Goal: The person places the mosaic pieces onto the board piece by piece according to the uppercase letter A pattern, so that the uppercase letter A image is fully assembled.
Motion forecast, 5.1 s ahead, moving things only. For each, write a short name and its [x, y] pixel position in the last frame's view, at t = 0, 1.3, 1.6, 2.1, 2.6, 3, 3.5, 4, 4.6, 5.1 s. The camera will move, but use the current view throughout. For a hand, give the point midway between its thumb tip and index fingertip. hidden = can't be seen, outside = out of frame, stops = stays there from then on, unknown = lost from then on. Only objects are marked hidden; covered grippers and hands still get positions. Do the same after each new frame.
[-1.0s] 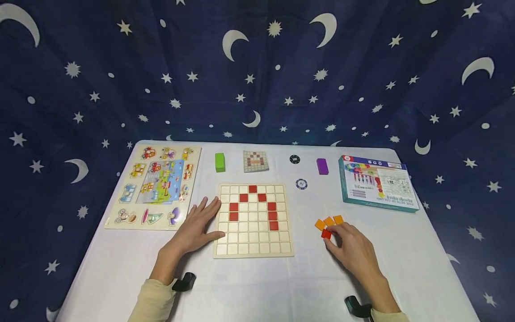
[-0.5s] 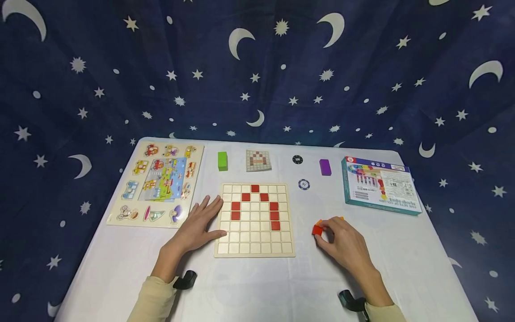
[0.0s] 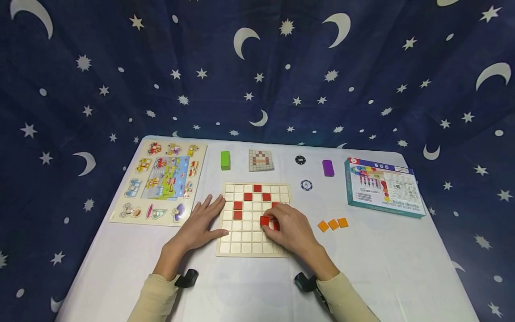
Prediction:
red square mosaic tile: [264, 221] [237, 225] stops
orange square mosaic tile: [323, 226] [323, 226] [324, 227] [324, 227] [319, 229] [306, 219] [261, 211] [247, 215] stops
right hand: [268, 224] [257, 225] [295, 222] [327, 229] [322, 232] [308, 222] [263, 213] [249, 217] [253, 218] [288, 220]

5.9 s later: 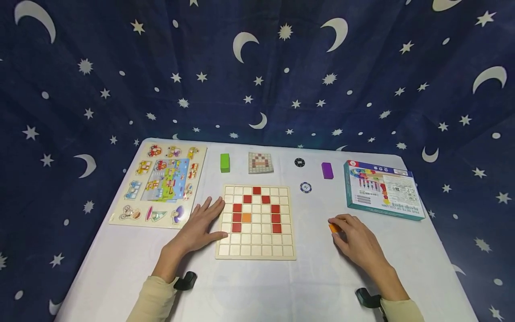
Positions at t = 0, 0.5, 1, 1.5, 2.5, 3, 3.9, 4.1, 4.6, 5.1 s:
orange square mosaic tile: [332, 228] [329, 228] [289, 215] [256, 217] stops
orange square mosaic tile: [343, 226] [343, 226] [343, 226] [343, 226] [343, 226] [339, 225] [334, 224] [315, 219] [266, 218] [266, 217]
right hand: [335, 230] [331, 229] [289, 217] [256, 218] [263, 219] [316, 223] [337, 228] [318, 222] [270, 220] [269, 220]

